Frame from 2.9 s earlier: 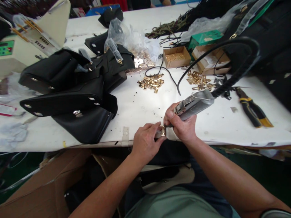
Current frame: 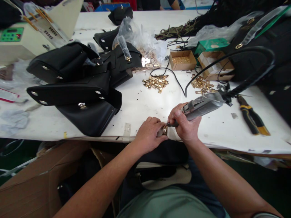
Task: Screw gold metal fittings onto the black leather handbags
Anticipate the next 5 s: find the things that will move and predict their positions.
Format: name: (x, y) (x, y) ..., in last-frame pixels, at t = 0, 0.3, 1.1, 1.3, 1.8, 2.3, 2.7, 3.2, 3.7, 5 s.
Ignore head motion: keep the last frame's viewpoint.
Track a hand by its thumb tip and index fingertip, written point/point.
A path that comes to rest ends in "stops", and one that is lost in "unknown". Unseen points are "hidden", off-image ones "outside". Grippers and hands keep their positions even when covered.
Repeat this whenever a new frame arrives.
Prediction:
left hand: (167, 138)/(167, 127) (163, 134)/(167, 129) (164, 133)/(166, 128) (164, 133)/(167, 127) (164, 133)/(168, 128) (160, 131)/(167, 129) (163, 132)/(168, 130) unknown
right hand: (174, 111)/(175, 116) (174, 111)/(176, 116) (174, 110)/(177, 113) (172, 109)/(174, 113) (171, 110)/(174, 114) (171, 109)/(173, 114) (171, 111)/(173, 115) (171, 114)/(173, 117) (171, 118)/(173, 118) (173, 112)/(176, 114)

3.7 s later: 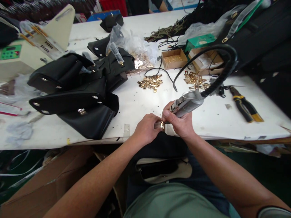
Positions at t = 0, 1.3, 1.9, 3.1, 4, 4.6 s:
grey electric screwdriver: (186, 105) (188, 99) (186, 99) (189, 100) (186, 103) (185, 102)
left hand: (161, 127)/(163, 124) (161, 131)/(160, 118) (161, 130)/(160, 115) (162, 130)/(163, 128) stops
right hand: (162, 114)/(166, 114) (165, 108)/(168, 110) (164, 106)/(167, 111) (165, 108)/(169, 111) (161, 109)/(166, 113) (161, 108)/(166, 113)

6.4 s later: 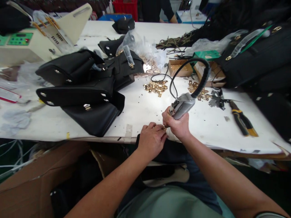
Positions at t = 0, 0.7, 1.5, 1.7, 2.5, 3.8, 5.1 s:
grey electric screwdriver: (181, 107) (216, 115) (197, 99) (196, 97) (229, 105) outside (214, 108)
left hand: (166, 135)/(167, 132) (166, 142)/(166, 133) (166, 154)/(165, 138) (161, 145)/(165, 139) (158, 147)/(161, 135) (162, 132)/(161, 129) (167, 136)/(167, 132)
right hand: (163, 113)/(168, 119) (188, 118)/(189, 123) (176, 99)/(177, 108) (176, 95)/(177, 103) (204, 105)/(200, 113) (278, 97)/(260, 108) (195, 105)/(191, 116)

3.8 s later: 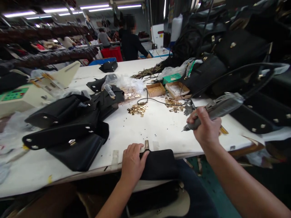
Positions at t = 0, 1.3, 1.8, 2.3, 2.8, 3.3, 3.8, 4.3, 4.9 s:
grey electric screwdriver: (216, 110) (166, 122) (160, 125) (162, 125) (161, 125) (161, 124) (158, 123) stops
black leather handbag: (157, 179) (152, 181) stops
right hand: (199, 107)/(198, 115) (153, 123)/(157, 131) (147, 127)/(151, 135) (149, 125)/(153, 133) (149, 125)/(153, 133) (148, 126)/(152, 132) (143, 127)/(149, 133) (144, 126)/(149, 132) (143, 128)/(148, 134)

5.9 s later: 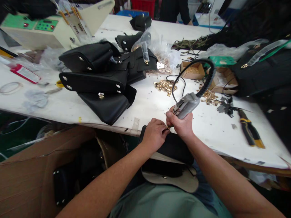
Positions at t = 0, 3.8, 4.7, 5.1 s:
grey electric screwdriver: (186, 107) (180, 120) stops
black leather handbag: (107, 105) hidden (150, 158) (167, 188)
right hand: (165, 112)/(169, 117) (174, 145)/(172, 138) (163, 144)/(157, 145) (186, 176)/(177, 178)

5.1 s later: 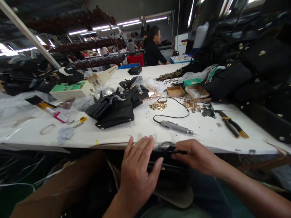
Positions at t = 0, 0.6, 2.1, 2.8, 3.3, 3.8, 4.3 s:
black leather handbag: (166, 173) (171, 175) (161, 146) (163, 149) (163, 158) (166, 166) (166, 165)
gold metal fitting: hidden hidden hidden hidden (159, 120) (161, 134) (162, 135)
left hand: (157, 157)/(155, 142) (170, 151)/(170, 155) (159, 137)/(160, 139) (160, 137)/(161, 139) (158, 136)/(159, 134) (160, 138)/(160, 136) (159, 138)/(161, 137)
right hand: (173, 156)/(170, 161) (170, 146)/(166, 144) (161, 109)/(162, 109) (161, 111)/(161, 111) (159, 117)/(160, 119) (162, 133)/(162, 136) (162, 134)/(163, 137)

